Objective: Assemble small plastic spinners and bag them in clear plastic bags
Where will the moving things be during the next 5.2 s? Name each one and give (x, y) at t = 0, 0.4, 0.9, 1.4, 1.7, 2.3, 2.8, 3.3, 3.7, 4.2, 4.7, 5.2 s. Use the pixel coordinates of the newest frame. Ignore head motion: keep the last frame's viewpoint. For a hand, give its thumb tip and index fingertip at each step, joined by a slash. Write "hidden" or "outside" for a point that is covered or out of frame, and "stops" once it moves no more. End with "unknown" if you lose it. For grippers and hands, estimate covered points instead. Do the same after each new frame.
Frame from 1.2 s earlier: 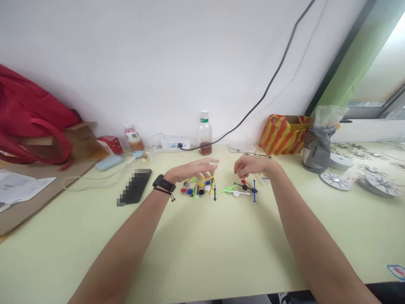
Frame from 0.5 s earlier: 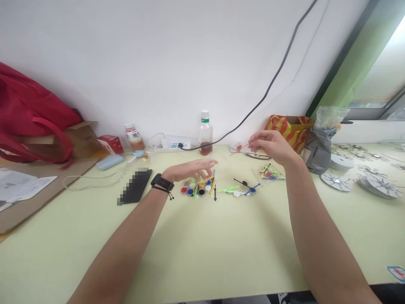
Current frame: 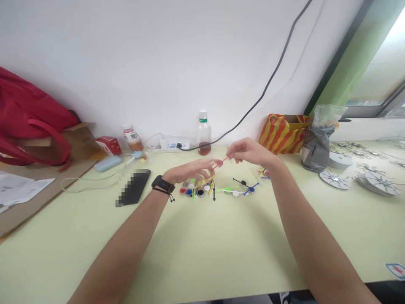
clear plastic bag: (212, 170) (212, 169) (220, 165) (219, 165) (222, 162) (211, 185) (211, 189) (211, 190) (210, 187) (214, 191) (213, 190) (210, 191)
red plastic spinner: (219, 163) (207, 172) (212, 165) (213, 169) (218, 170) (205, 194) (205, 199) hidden hidden hidden hidden hidden
black plastic spinner: (244, 182) (244, 182) (244, 182) (246, 182) (247, 178) (238, 165) (217, 151) (217, 182) (215, 194) (218, 199) (217, 201) (215, 197)
green and white spinner pair: (233, 192) (233, 192) (233, 192) (233, 192) (233, 192) (233, 192) (233, 192) (233, 192) (233, 192) (233, 192) (237, 175) (208, 161)
left hand: (217, 163)/(224, 165) (215, 158)/(221, 160) (215, 162)/(221, 168) (223, 175)/(222, 165) (229, 179)/(229, 166) (220, 198)/(215, 189) (220, 206)/(216, 191) (218, 204)/(214, 194) (219, 205)/(217, 191) (221, 211)/(219, 198) (220, 208)/(219, 203) (219, 204)/(217, 198)
right hand: (229, 158)/(228, 159) (224, 158)/(220, 154) (237, 144)/(232, 146) (242, 183)/(241, 181) (242, 177)/(242, 176) (238, 157)/(235, 157) (234, 145)/(234, 147) (225, 172)/(218, 176) (226, 157)/(220, 159) (231, 199)/(226, 190) (234, 177)/(237, 176) (207, 160)/(213, 160)

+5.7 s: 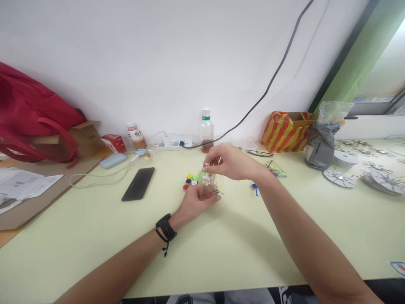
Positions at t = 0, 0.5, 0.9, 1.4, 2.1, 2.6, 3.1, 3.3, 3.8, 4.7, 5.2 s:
clear plastic bag: (211, 187) (213, 187) (217, 187) (217, 188) (215, 188) (210, 187) (210, 186) (212, 188) (213, 197) (217, 200) (213, 203)
green and white spinner pair: (206, 176) (212, 188) (216, 194) (216, 195) (214, 194) (210, 189) (212, 192) (213, 192) (215, 201) (218, 203) (215, 205)
blue plastic spinner: (255, 187) (255, 187) (255, 187) (253, 186) (215, 155) (198, 173) (204, 190) (203, 195) (202, 196) (209, 204) (205, 206)
left hand: (221, 198)/(217, 197) (222, 200)/(218, 193) (223, 205)/(221, 190) (223, 207)/(221, 191) (222, 204)/(219, 188) (220, 195)/(215, 182) (221, 199)/(217, 181) (221, 200)/(218, 179) (219, 191)/(220, 185) (210, 185)/(209, 185) (206, 183)/(207, 178)
right hand: (206, 170)/(208, 174) (220, 170)/(215, 174) (224, 150)/(222, 155) (259, 189)/(253, 186) (218, 153)/(223, 156) (199, 163)/(203, 172) (204, 164)/(211, 175) (216, 167)/(213, 170) (223, 180)/(214, 167) (225, 181)/(224, 180) (225, 181)/(221, 180)

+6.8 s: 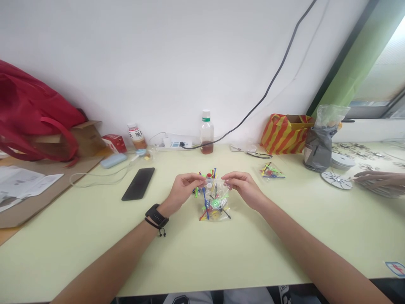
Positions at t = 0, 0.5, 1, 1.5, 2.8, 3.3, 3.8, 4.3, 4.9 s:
clear plastic bag: (215, 201) (215, 199) (214, 198) (215, 198) (216, 205) (233, 211) (278, 204) (274, 184) (281, 180)
green and white spinner pair: (216, 203) (216, 200) (215, 199) (215, 197) (216, 202) (234, 208) hidden hidden hidden
blue plastic spinner: (207, 203) (207, 202) (206, 200) (207, 199) (208, 205) (225, 206) hidden hidden hidden
left hand: (206, 180)/(205, 180) (207, 183)/(206, 179) (206, 183)/(206, 178) (206, 183)/(206, 182) (213, 188)/(214, 189) (215, 191)/(218, 193) (218, 197)/(217, 204) (218, 204)/(218, 206) (210, 211)/(198, 202)
right hand: (225, 181)/(222, 179) (222, 180)/(221, 179) (224, 182)/(221, 180) (224, 181)/(222, 180) (218, 185)/(218, 189) (239, 190)/(239, 195) (273, 213)/(273, 203) (275, 194)/(272, 178) (279, 188)/(291, 169)

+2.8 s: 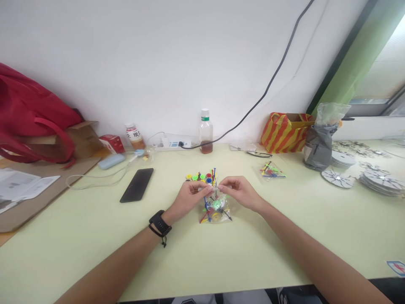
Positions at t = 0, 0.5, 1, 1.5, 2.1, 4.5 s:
clear plastic bag: (216, 206) (233, 212) (279, 204) (274, 183) (282, 180) (282, 180)
green and white spinner pair: (216, 203) (235, 210) hidden hidden hidden hidden
blue plastic spinner: (208, 206) (225, 207) hidden hidden hidden hidden
left hand: (213, 189)/(214, 190) (215, 193)/(217, 194) (218, 198)/(217, 205) (218, 205)/(218, 208) (210, 213)/(197, 204) (103, 212)/(89, 229)
right hand: (218, 186)/(218, 190) (239, 191)/(239, 196) (273, 214)/(274, 203) (275, 194)/(272, 177) (279, 188)/(291, 168) (311, 235)/(325, 254)

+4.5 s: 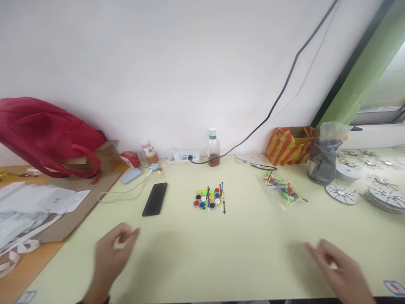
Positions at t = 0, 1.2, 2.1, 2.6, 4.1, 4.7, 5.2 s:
black spinner base disc: (212, 205) (220, 214) (218, 212) (221, 210) (222, 212) (224, 214) (223, 208)
black spinner arrow: (224, 205) (224, 208) (228, 199) (231, 208) (220, 214) (227, 211) (225, 209)
left hand: (137, 229)/(128, 243) (218, 219)/(222, 217) (221, 216)/(222, 211) (225, 216)/(224, 207) (225, 217)/(227, 211) (225, 219)/(226, 214) (223, 213)/(221, 206)
right hand: (311, 253)/(324, 270) (227, 203)/(225, 205) (231, 200)/(232, 199) (231, 210)/(224, 210) (228, 212)/(226, 214) (230, 210)/(228, 209) (233, 213)/(229, 196)

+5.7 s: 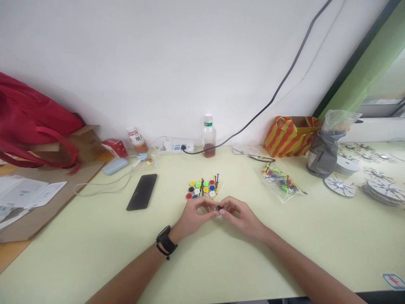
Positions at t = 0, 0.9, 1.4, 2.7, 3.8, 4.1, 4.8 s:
black spinner base disc: (219, 209) (238, 198) (255, 178) stops
black spinner arrow: (220, 209) (238, 197) (256, 178) stops
white spinner base disc: (211, 193) hidden hidden (202, 203) (214, 209) (215, 208) (218, 209)
white spinner arrow: (220, 191) (220, 191) (220, 191) (222, 201) (211, 213) (220, 209) (219, 214)
left hand: (220, 213)/(218, 208) (212, 204)/(217, 198) (210, 205)/(216, 196) (201, 207)/(206, 205) (220, 215)/(219, 209) stops
right hand: (221, 211)/(219, 209) (241, 199)/(238, 200) (229, 205)/(221, 195) (232, 199)/(227, 201) (225, 211)/(223, 216) (226, 210)/(221, 210) (228, 205)/(223, 195)

